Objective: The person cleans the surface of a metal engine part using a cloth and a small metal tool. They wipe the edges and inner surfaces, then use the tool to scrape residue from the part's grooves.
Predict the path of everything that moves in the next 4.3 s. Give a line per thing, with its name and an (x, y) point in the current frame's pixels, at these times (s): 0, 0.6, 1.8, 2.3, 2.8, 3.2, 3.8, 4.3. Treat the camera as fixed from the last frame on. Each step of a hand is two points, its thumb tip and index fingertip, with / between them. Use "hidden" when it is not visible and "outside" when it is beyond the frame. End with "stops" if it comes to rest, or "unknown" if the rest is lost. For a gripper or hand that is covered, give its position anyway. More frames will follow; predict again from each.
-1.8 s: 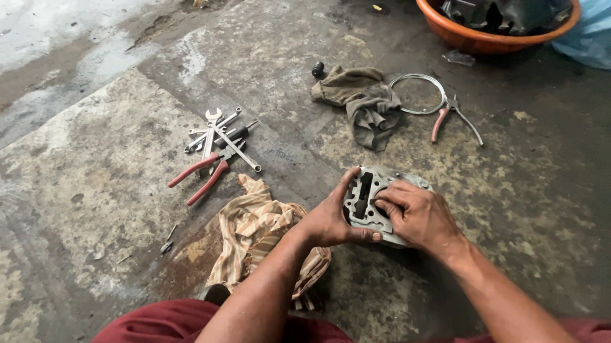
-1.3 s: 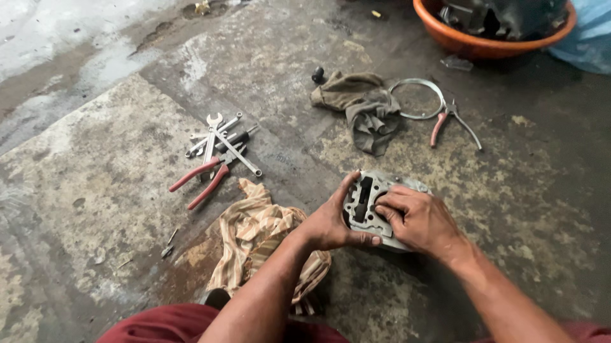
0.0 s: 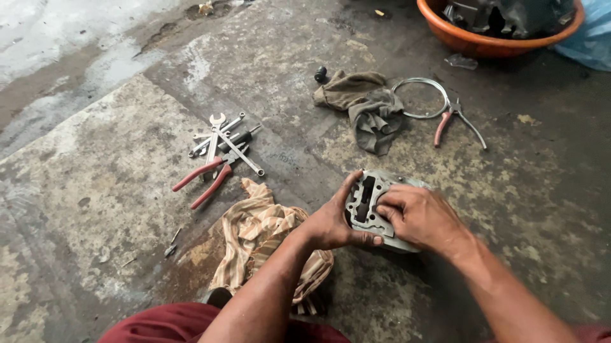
left hand: (378, 244)/(357, 168) (391, 248)/(355, 170) (399, 248)/(356, 176) (398, 246)/(358, 175) (402, 248)/(367, 174) (398, 249)/(370, 177) (399, 248)/(367, 173) (397, 245)/(362, 170)
right hand: (380, 210)/(380, 206) (440, 184)/(440, 173) (390, 196)/(389, 190) (388, 201)/(390, 195) stops

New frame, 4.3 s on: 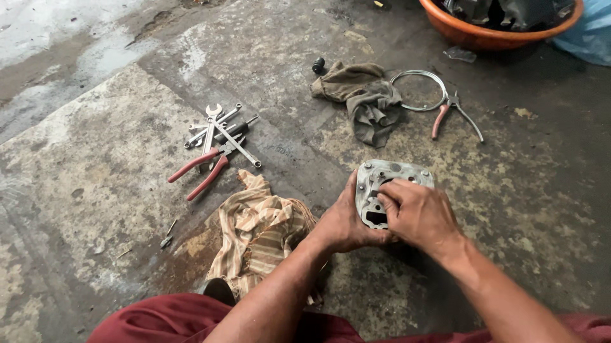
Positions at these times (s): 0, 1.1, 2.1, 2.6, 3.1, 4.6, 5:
small brown piece of abrasive cloth: (375, 193) (474, 188) (374, 203) (370, 189) (371, 186) hidden hidden
small flat metal scraper blade: hidden (443, 248) hidden hidden hidden hidden (422, 190)
left hand: (394, 238)/(360, 164) (400, 240)/(347, 168) (392, 231)/(348, 162) (394, 239)/(349, 168) (396, 238)/(347, 171) (396, 242)/(353, 162) (393, 240)/(356, 162)
right hand: (381, 195)/(382, 189) (472, 198)/(463, 188) (367, 194)/(379, 191) (368, 192)/(382, 192) (371, 192)/(384, 193) (432, 243)/(434, 234) (417, 197)/(414, 193)

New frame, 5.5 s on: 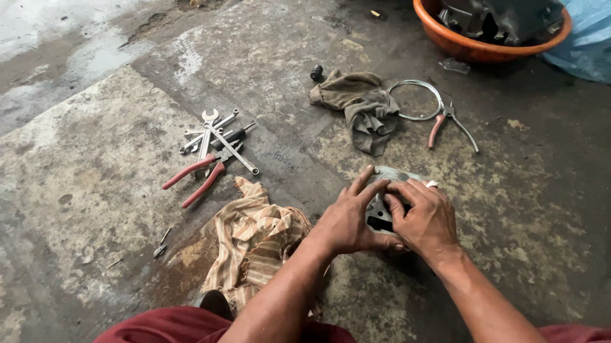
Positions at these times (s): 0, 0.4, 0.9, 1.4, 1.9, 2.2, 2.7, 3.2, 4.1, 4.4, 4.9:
small flat metal scraper blade: (407, 189) (407, 188) (406, 189) (406, 190) (406, 190) (404, 190) (401, 190) (402, 190) (384, 198) stops
left hand: (397, 251)/(384, 176) (395, 249)/(385, 183) (395, 247)/(384, 187) (394, 249)/(382, 182) (396, 245)/(384, 185) (395, 245)/(383, 187) (394, 246)/(382, 186) (395, 244)/(379, 181) (388, 240)/(376, 196) (387, 239)/(375, 188) (388, 241)/(375, 187)
right hand: (386, 198)/(391, 187) (387, 196)/(388, 189) (387, 198)/(388, 189) (390, 196)/(391, 187) (385, 200)/(385, 189) (384, 201)/(384, 188) (384, 202)/(382, 191) (385, 198)/(385, 186) (381, 206)/(382, 197) stops

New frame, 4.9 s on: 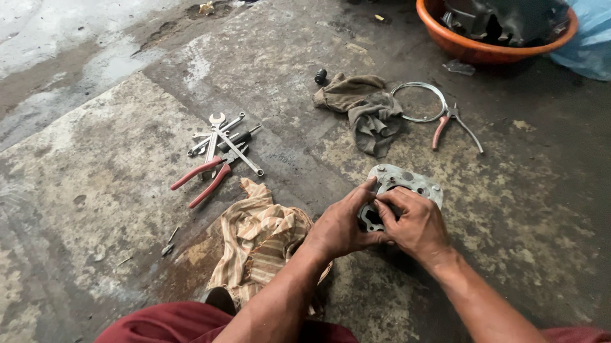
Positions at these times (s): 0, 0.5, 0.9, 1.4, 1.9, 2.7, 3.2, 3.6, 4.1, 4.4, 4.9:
small flat metal scraper blade: (381, 198) (382, 198) (381, 204) (439, 167) (446, 182) (441, 185) (444, 185) (443, 185) stops
left hand: (388, 241)/(376, 188) (389, 239)/(374, 175) (390, 239)/(376, 176) (414, 267)/(363, 188) (403, 250)/(393, 192) (414, 242)/(394, 196) (411, 242)/(393, 198) (414, 241)/(396, 192) stops
right hand: (377, 206)/(379, 200) (379, 206)/(379, 200) (378, 210)/(377, 202) (439, 174)/(441, 166) (444, 193)/(442, 179) (424, 191)/(423, 184) (426, 191)/(426, 185) (425, 192)/(426, 186) (432, 195)/(430, 188) stops

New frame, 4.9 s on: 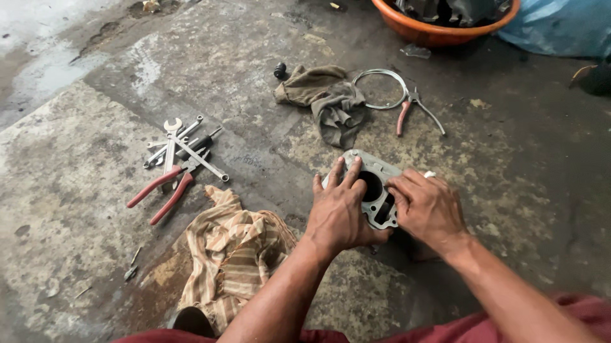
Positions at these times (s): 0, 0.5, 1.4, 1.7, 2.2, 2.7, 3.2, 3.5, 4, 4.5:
grey metal engine cylinder block: (366, 190) (365, 188) (364, 189) (363, 189) (363, 194) (363, 193) (363, 194) (359, 192) (348, 202) (345, 203)
small flat metal scraper blade: (407, 181) (405, 177) (407, 180) (429, 170) (396, 196) (395, 197) (413, 186) (419, 181) (408, 181) (385, 204)
left hand: (384, 235)/(363, 190) (384, 237)/(363, 189) (382, 235)/(362, 187) (385, 237)/(355, 194) (366, 236)/(355, 171) (367, 237)/(352, 195) (371, 233)/(355, 191) (374, 235)/(350, 185) (356, 258)/(333, 179) (353, 251)/(333, 176)
right hand: (392, 189)/(389, 180) (389, 188)/(388, 180) (390, 191)/(390, 186) (421, 182)/(420, 173) (402, 204)/(394, 196) (400, 210)/(395, 202) (413, 196)/(407, 186) (421, 185)/(418, 175) (409, 188)/(408, 175) (377, 207)/(377, 200)

